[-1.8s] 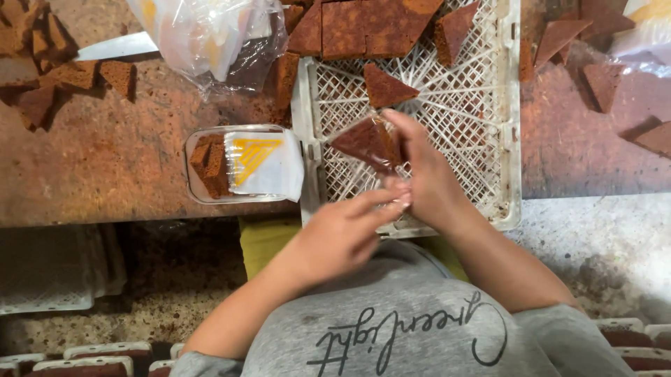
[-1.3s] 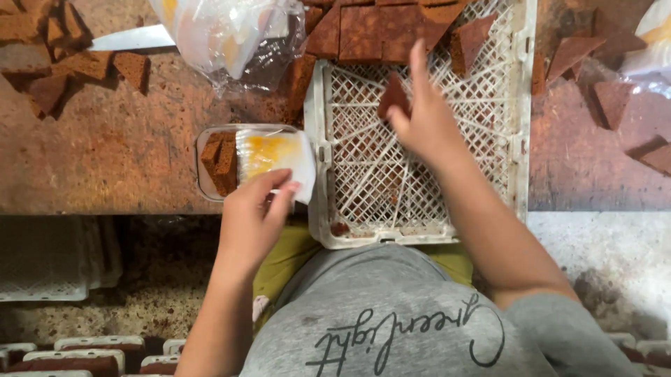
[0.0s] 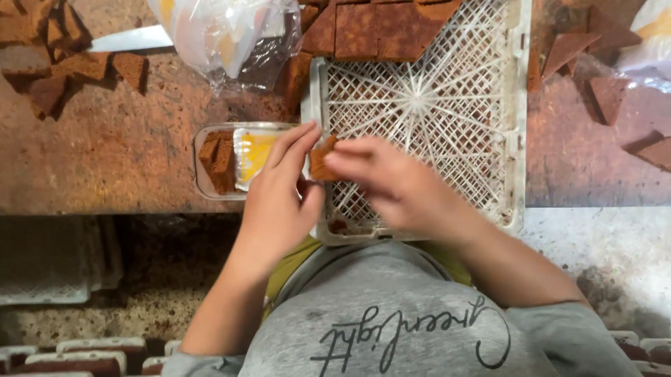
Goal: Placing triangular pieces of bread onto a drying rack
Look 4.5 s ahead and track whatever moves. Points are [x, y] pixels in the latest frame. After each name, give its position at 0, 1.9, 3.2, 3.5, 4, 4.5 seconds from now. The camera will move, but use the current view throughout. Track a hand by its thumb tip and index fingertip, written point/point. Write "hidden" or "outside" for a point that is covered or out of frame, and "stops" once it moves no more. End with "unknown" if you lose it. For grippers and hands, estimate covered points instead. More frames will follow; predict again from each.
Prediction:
triangular bread piece: hidden hidden [335, 172] [379, 204] hidden hidden
triangular bread piece: hidden hidden [401, 138] [401, 138] [424, 119] [356, 166]
clear wrapper with yellow print: hidden [274, 160] [307, 155] [382, 180] hidden hidden
clear wrapper with yellow print: hidden hidden hidden [267, 169] [270, 167] [374, 175]
left hand: [308, 188]/[316, 133] [302, 190]/[297, 190] [316, 192]/[324, 146] [342, 219]/[370, 190] [294, 192]/[298, 184] [349, 218]/[384, 190]
right hand: [374, 183]/[327, 154] outside [354, 202]/[334, 180] [389, 187]/[370, 181] [420, 141]/[420, 117] [386, 188]/[371, 177]

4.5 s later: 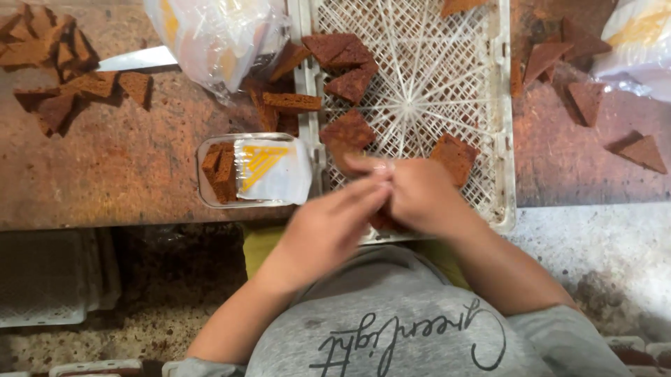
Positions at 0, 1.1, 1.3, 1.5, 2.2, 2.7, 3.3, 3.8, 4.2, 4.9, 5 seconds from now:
triangular bread piece: [457, 150] [321, 163] [397, 131] hidden hidden hidden hidden hidden hidden hidden hidden
triangular bread piece: [454, 170] [454, 170] [456, 157] [458, 148] [346, 182] hidden hidden hidden hidden hidden hidden
triangular bread piece: [388, 202] [388, 202] [388, 202] [388, 202] [385, 202] [384, 203] [364, 180] [404, 168] [354, 181] [375, 188] hidden
clear wrapper with yellow print: [269, 170] [339, 160] [409, 133] hidden hidden hidden hidden hidden hidden hidden hidden
clear wrapper with yellow print: hidden [269, 164] [269, 164] [271, 162] [303, 151] hidden hidden hidden hidden hidden hidden
clear wrapper with yellow print: hidden hidden hidden hidden hidden [271, 162] [332, 188] [334, 189] [333, 140] [374, 180] hidden
left hand: [349, 212]/[382, 182] [353, 200]/[369, 165] [317, 184]/[325, 168] [292, 200]/[295, 194] [328, 197]/[345, 156] [303, 191]/[294, 190] [352, 227]/[367, 216] [356, 214]/[376, 201] [332, 198]/[353, 150] [328, 189]/[340, 171] [304, 188]/[301, 169]
right hand: [384, 183]/[369, 174] [370, 202]/[344, 177] [438, 177]/[407, 156] [471, 155]/[470, 111] [370, 206]/[344, 182] [390, 203]/[396, 176] [378, 201]/[384, 192] [416, 187]/[419, 167] [397, 205]/[360, 195] [406, 175]/[368, 160] [434, 151]/[433, 117]

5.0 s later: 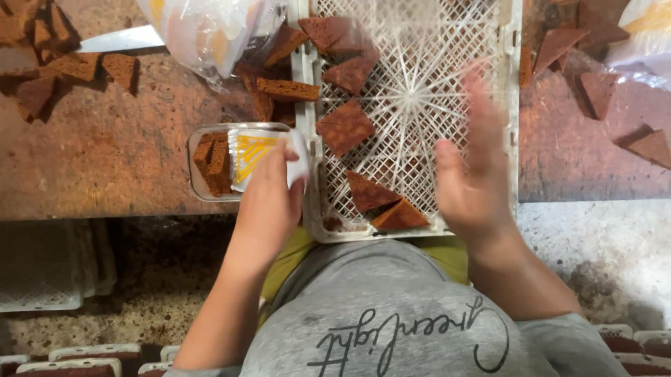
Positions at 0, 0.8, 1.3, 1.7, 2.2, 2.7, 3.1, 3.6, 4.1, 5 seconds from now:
triangular bread piece: [368, 193] [358, 175] hidden hidden hidden hidden hidden hidden hidden hidden
triangular bread piece: [399, 217] [399, 217] [399, 217] [394, 203] [337, 180] hidden hidden hidden hidden hidden
triangular bread piece: [347, 117] [347, 117] [347, 117] [347, 117] [347, 117] [348, 118] [374, 110] [321, 147] hidden hidden
triangular bread piece: [343, 138] [343, 138] [343, 138] [343, 138] [343, 138] [343, 138] [343, 138] [343, 138] [343, 138] [311, 159]
clear wrapper with yellow print: [264, 156] [317, 135] hidden hidden hidden hidden hidden hidden hidden hidden
clear wrapper with yellow print: hidden [268, 160] [269, 157] [272, 151] [289, 102] hidden hidden hidden hidden hidden
clear wrapper with yellow print: hidden hidden hidden hidden [262, 155] [266, 155] [267, 153] [335, 145] hidden hidden
clear wrapper with yellow print: hidden hidden hidden hidden hidden hidden hidden [265, 156] [265, 156] [267, 115]
left hand: [304, 182]/[301, 162] [339, 182]/[356, 140] [287, 189]/[294, 173] [285, 177]/[283, 169] [324, 190]/[346, 144] [303, 189]/[300, 184] [298, 181]/[300, 172] [355, 202]/[377, 170] [282, 201]/[290, 223] [299, 178]/[308, 126]
right hand: [441, 148]/[444, 114] [377, 198]/[353, 167] [489, 154]/[512, 116] [387, 225]/[403, 205] [355, 191]/[341, 175] [353, 133]/[368, 104] [382, 140]/[383, 143] [361, 182]/[337, 158] [408, 198]/[407, 208] [344, 177]/[312, 163]

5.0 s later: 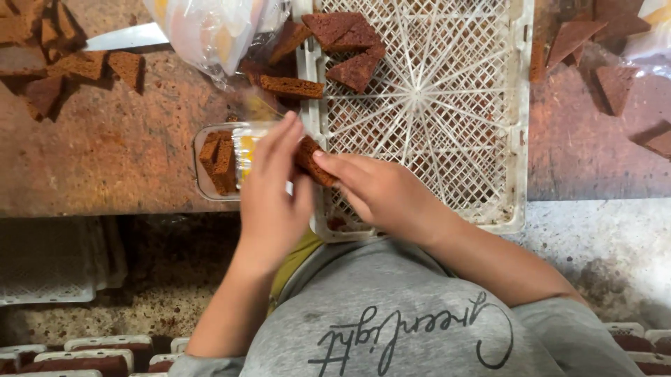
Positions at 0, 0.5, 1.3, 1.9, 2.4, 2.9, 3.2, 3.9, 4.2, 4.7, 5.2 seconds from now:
triangular bread piece: [291, 87] [291, 87] [328, 141] hidden hidden hidden hidden hidden hidden hidden hidden
triangular bread piece: [355, 70] [355, 70] [355, 70] [371, 39] [442, 109] [415, 150] [349, 152] hidden hidden hidden hidden
triangular bread piece: [356, 35] [356, 35] [356, 35] [356, 35] [356, 35] [356, 35] [356, 35] [432, 99] [265, 149] [251, 155] [251, 155]
triangular bread piece: [328, 26] [328, 26] [328, 26] [328, 26] [328, 26] [328, 26] [328, 26] [328, 26] [328, 26] [384, 110] [332, 169]
clear wrapper with yellow print: hidden [269, 157] [334, 135] hidden hidden hidden hidden hidden hidden hidden hidden
clear wrapper with yellow print: hidden hidden [264, 160] [271, 160] [271, 157] [281, 162] [357, 157] hidden hidden hidden hidden
clear wrapper with yellow print: hidden hidden hidden hidden hidden hidden [263, 167] [267, 161] [295, 160] [299, 159] [311, 162]
left hand: [301, 180]/[309, 127] [299, 193]/[298, 185] [355, 195]/[376, 173] [307, 183]/[303, 185] [308, 188]/[310, 182] [312, 194]/[327, 163] [369, 227]/[407, 197] [288, 183]/[289, 176] [296, 177]/[313, 151] [296, 179]/[318, 155] [317, 192]/[326, 141]
right hand: [346, 177]/[314, 165] [355, 85]/[340, 38] [367, 183]/[352, 153] [384, 99]/[364, 67] [446, 117]/[447, 96] [414, 173]/[436, 134] [391, 174]/[385, 149] [420, 114]/[428, 69] [352, 179]/[336, 169] [379, 141]/[380, 120] [360, 185]/[334, 167]

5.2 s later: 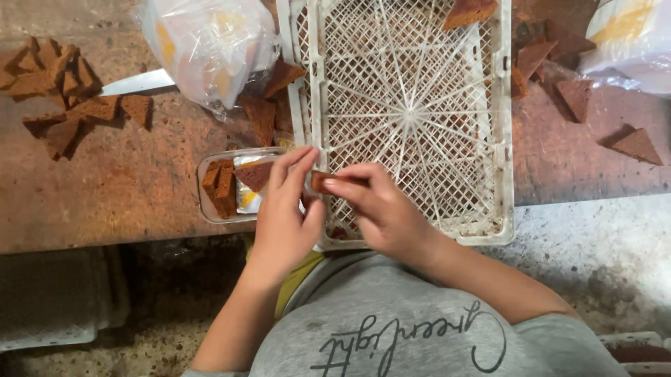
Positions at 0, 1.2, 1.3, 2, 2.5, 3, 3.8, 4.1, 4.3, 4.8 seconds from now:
triangular bread piece: [255, 174] [378, 173] [376, 162] [360, 166] [357, 170] [357, 171] [324, 190] [323, 172] [330, 175] hidden
clear wrapper with yellow print: hidden [269, 175] [268, 174] [270, 174] [270, 174] [269, 171] [282, 166] [284, 139] [344, 175] hidden
left hand: [315, 204]/[321, 157] [292, 206]/[297, 198] [296, 207]/[296, 192] [287, 194]/[279, 191] [268, 193]/[272, 188] [276, 185]/[280, 185] [314, 203]/[333, 160] [314, 193]/[337, 142] [362, 214]/[399, 173] [274, 126]/[245, 107]
right hand: [354, 197]/[329, 180] [367, 194]/[379, 162] [375, 180]/[381, 151] [364, 177]/[359, 155] [362, 182]/[351, 162] [360, 183]/[351, 162] [349, 204]/[319, 190] [341, 196]/[326, 191] [350, 177]/[347, 145] outside

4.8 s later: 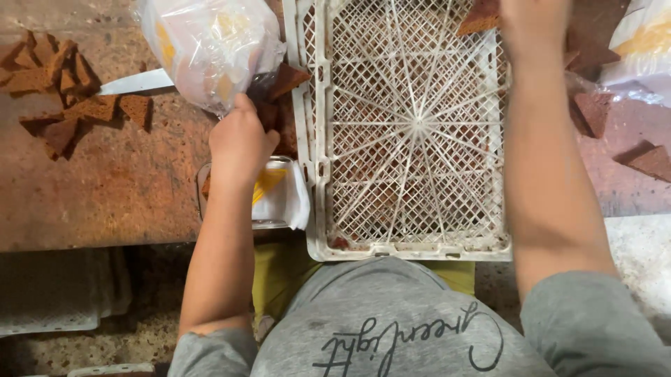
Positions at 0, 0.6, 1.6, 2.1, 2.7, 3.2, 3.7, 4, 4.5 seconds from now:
triangular bread piece: [482, 17] [374, 163] [344, 183] [326, 196] [329, 169] hidden hidden hidden hidden
triangular bread piece: [267, 115] [410, 212] [410, 212] [410, 212] [410, 212] [410, 212] [410, 212] [410, 212] [435, 181]
triangular bread piece: [288, 80] [288, 80] [288, 80] [288, 80] [288, 80] [296, 68] [304, 193] [398, 141] hidden
clear wrapper with yellow print: [275, 191] [269, 184] [272, 188] [255, 166] [330, 174] hidden hidden hidden hidden
clear wrapper with yellow print: hidden hidden hidden hidden [262, 196] [262, 186] [266, 172] [395, 148] hidden
left hand: [275, 133]/[245, 113] [298, 221]/[298, 209] [300, 200]/[292, 197] [295, 200]/[305, 171] [344, 236]/[365, 214] [300, 204]/[294, 203] [300, 204]/[300, 164] [314, 207]/[323, 193] [290, 205]/[294, 199]
right hand: [478, 4]/outside [385, 158]/[401, 142] [346, 198]/[350, 172] [343, 215]/[324, 204] [341, 193]/[338, 167] [286, 80]/[296, 50] [324, 203]/[307, 185] [425, 160]/[407, 112] [432, 188]/[431, 169]

